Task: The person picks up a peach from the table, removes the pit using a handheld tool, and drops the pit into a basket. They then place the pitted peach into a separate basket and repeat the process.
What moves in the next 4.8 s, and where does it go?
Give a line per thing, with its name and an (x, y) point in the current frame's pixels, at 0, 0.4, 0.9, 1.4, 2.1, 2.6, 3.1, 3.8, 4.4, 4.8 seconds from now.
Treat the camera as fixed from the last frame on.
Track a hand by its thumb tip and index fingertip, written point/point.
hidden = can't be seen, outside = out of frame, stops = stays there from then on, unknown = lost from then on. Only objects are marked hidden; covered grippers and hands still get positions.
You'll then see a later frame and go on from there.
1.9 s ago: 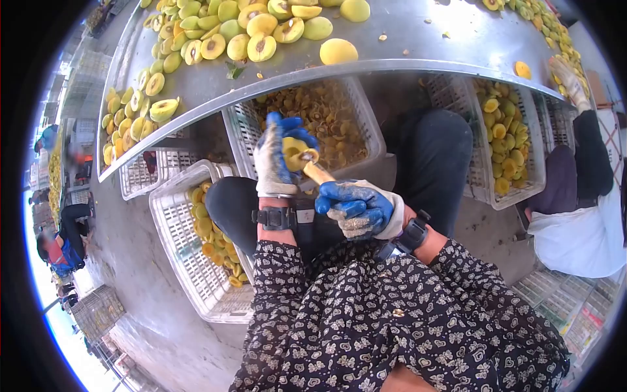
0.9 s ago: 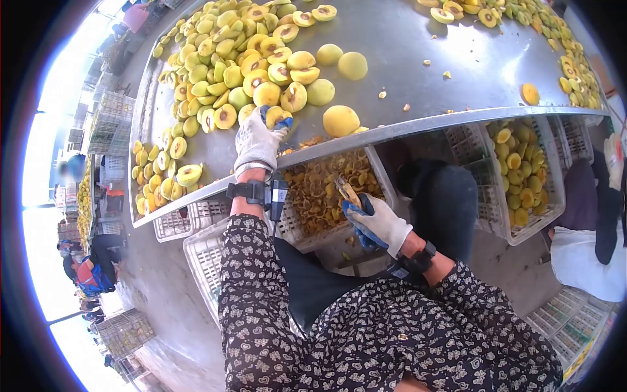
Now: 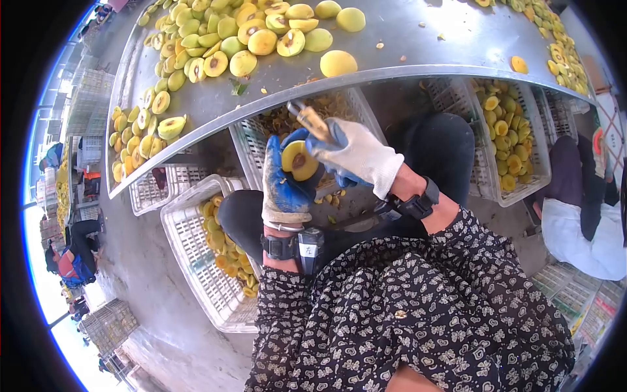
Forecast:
wooden-handled pitting tool: (312, 121) (318, 162) (312, 177) (314, 176) (319, 184) (324, 184) (326, 188) (352, 171) (346, 164) (349, 157)
yellow-green peach half: (299, 160) (294, 154) (300, 164) (302, 163) (310, 172) (313, 172) (321, 175) (203, 215) hidden hidden
large yellow peach half: (338, 64) (338, 64) (338, 64) (338, 64) (338, 64) (338, 64) (338, 64) (338, 64) (350, 57) (268, 72)
left hand: (270, 139)/(303, 133) (266, 146)/(290, 132) (273, 147)/(295, 144) (274, 148)/(298, 145) (289, 149)/(307, 155) (309, 145)/(319, 158) (323, 149)/(324, 160) (191, 204)/(182, 195) (366, 65)/(334, 53) (243, 71)/(270, 51)
right hand: (315, 161)/(325, 154) (330, 188)/(338, 175) (331, 200)/(334, 192) (334, 199)/(334, 191) (335, 207)/(335, 201) (331, 199)/(332, 206) (335, 201)/(331, 208) (366, 186)/(358, 175) (353, 183)/(359, 175) (354, 170)/(357, 171)

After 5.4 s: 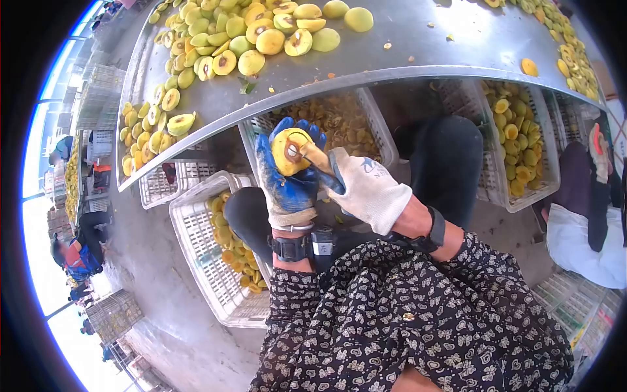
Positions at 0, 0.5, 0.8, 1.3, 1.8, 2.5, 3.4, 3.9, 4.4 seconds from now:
wooden-handled pitting tool: (315, 156) (325, 180) (328, 191) (322, 182) (354, 171) (347, 162) (302, 141) (309, 182) (303, 183)
large yellow peach half: (292, 151) (313, 167) (319, 172) (315, 162) hidden hidden hidden hidden hidden
yellow peach half: (251, 63) (251, 63) (251, 63) (251, 63) (251, 63) (242, 60) (286, 171) stops
left hand: (259, 142)/(287, 122) (284, 149)/(309, 147) (301, 147)/(318, 152) (301, 137)/(316, 142) (171, 213)/(175, 208) (254, 58)/(243, 53) (252, 162)/(273, 146) (249, 166)/(274, 147) (256, 169)/(272, 152)
right hand: (327, 185)/(336, 171) (332, 205)/(339, 200) (326, 212)/(332, 215) (339, 192)/(332, 207) (362, 184)/(365, 178) (353, 177)/(356, 172) (296, 164)/(313, 164) (318, 208)/(328, 192) (312, 211)/(321, 198)

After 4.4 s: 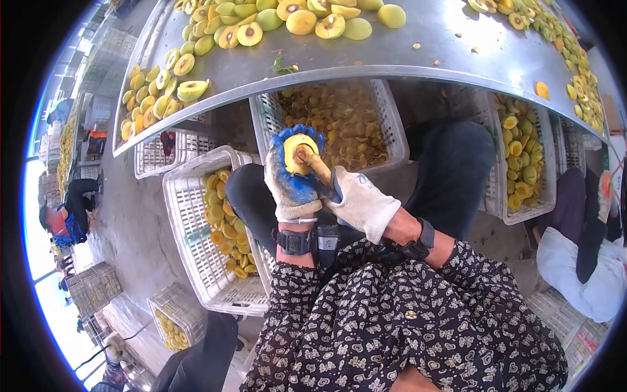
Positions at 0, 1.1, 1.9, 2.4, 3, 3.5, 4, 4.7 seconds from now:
wooden-handled pitting tool: (318, 167) (306, 172) (316, 184) (331, 190) (337, 141) (355, 158) (354, 163) (348, 140)
yellow peach half: (300, 153) (295, 154) (314, 165) (330, 172) (261, 156) hidden hidden hidden
pale yellow peach half: (250, 34) (250, 34) (250, 34) (250, 34) (250, 34) (250, 34) (261, 38) (272, 134)
left hand: (272, 144)/(291, 130) (282, 135)/(290, 138) (314, 138)/(318, 152) (329, 141)/(335, 155) (230, 138)/(247, 130) (214, 69)/(201, 67) (269, 40)/(251, 33) (230, 126)/(257, 104)
right hand: (324, 196)/(334, 185) (316, 186)/(320, 193) (330, 190)/(326, 203) (344, 202)/(341, 215) (336, 160)/(333, 174) (365, 176)/(362, 166) (359, 179)/(366, 173) (350, 167)/(359, 159)

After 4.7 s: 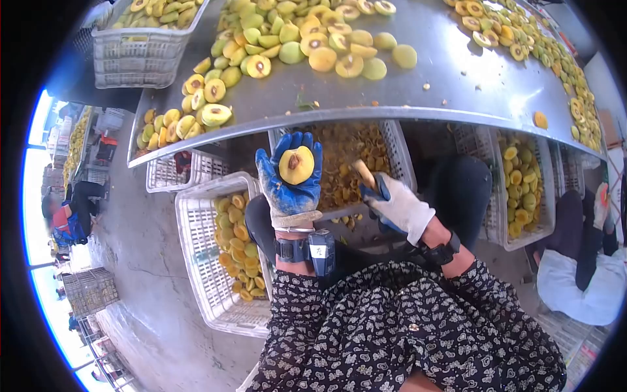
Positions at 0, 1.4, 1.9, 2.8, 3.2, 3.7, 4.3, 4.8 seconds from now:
wooden-handled pitting tool: (364, 173) (347, 206) (348, 200) (356, 187) (371, 197) (365, 191) (357, 176) (329, 188)
pale yellow peach half: (297, 165) (336, 193) (344, 186) (320, 170) (222, 217) hidden hidden hidden
yellow peach half: hidden hidden hidden hidden (248, 91) (250, 94) (272, 158) (309, 174)
left hand: (258, 154)/(285, 136) (339, 164)/(341, 167) (344, 157)/(348, 164) (299, 143)/(314, 144) (199, 201)/(205, 193) (263, 94)/(243, 87) (246, 148)/(263, 128) (287, 171)/(297, 150)
right hand: (366, 198)/(374, 192) (357, 222)/(348, 233) (363, 210)/(352, 222) (369, 201)/(360, 218) (373, 209)/(374, 200) (367, 204)/(373, 199) (355, 198)/(361, 195) (332, 218)/(344, 204)

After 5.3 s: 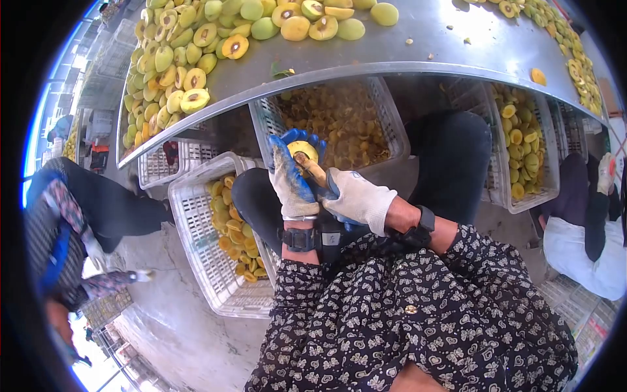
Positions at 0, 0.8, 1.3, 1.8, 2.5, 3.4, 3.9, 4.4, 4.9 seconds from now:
wooden-handled pitting tool: (313, 170) (317, 164) (324, 164) (343, 157) (349, 136) (354, 144) (336, 130) (321, 156) (335, 145)
yellow peach half: (302, 155) (306, 152) (318, 150) (337, 147) (260, 147) hidden hidden hidden hidden
orange-yellow peach half: (235, 46) (235, 46) (235, 46) (235, 46) (235, 46) (248, 49) (287, 132) (302, 142) (310, 143)
left hand: (270, 145)/(292, 134) (275, 133)/(303, 123) (302, 127)/(319, 133) (323, 125)/(340, 136) (232, 128)/(252, 123) (260, 50)/(242, 47) (252, 119)/(278, 102) (267, 126)/(296, 118) (283, 125)/(302, 109)
right hand: (324, 198)/(327, 194) (333, 175)/(336, 186) (336, 173)/(334, 191) (357, 167)/(349, 167) (346, 149)/(346, 162) (355, 161)/(361, 163) (339, 156)/(353, 152) (339, 182)/(344, 171) (330, 171)/(336, 169)

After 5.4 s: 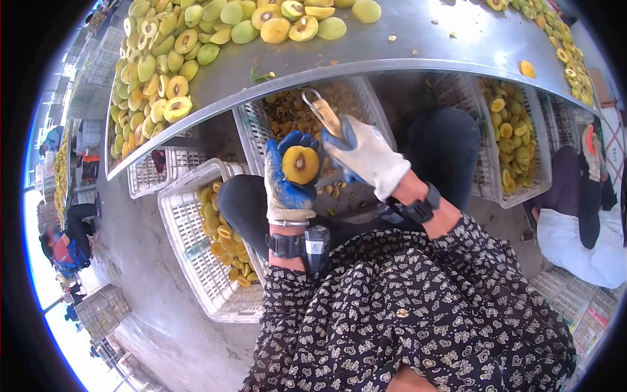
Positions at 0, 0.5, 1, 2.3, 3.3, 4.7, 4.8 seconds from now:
wooden-handled pitting tool: (326, 116) (317, 171) (322, 182) (324, 149) (349, 148) (318, 178) (316, 178)
orange-yellow peach half: (300, 165) (298, 161) (306, 169) (254, 156) hidden hidden hidden
golden peach half: (274, 30) (274, 30) (274, 30) (274, 30) (257, 44) (304, 159) (302, 162)
left hand: (271, 146)/(295, 134) (263, 143)/(291, 136) (285, 139)/(305, 150) (218, 140)/(241, 132) (258, 38)/(255, 35) (284, 137)/(302, 139) (284, 139)/(300, 142)
right hand: (324, 146)/(337, 142) (332, 196)/(336, 185) (321, 210)/(327, 210) (327, 172)/(332, 175) (354, 168)/(357, 163) (321, 203)/(325, 205) (318, 204)/(322, 207)

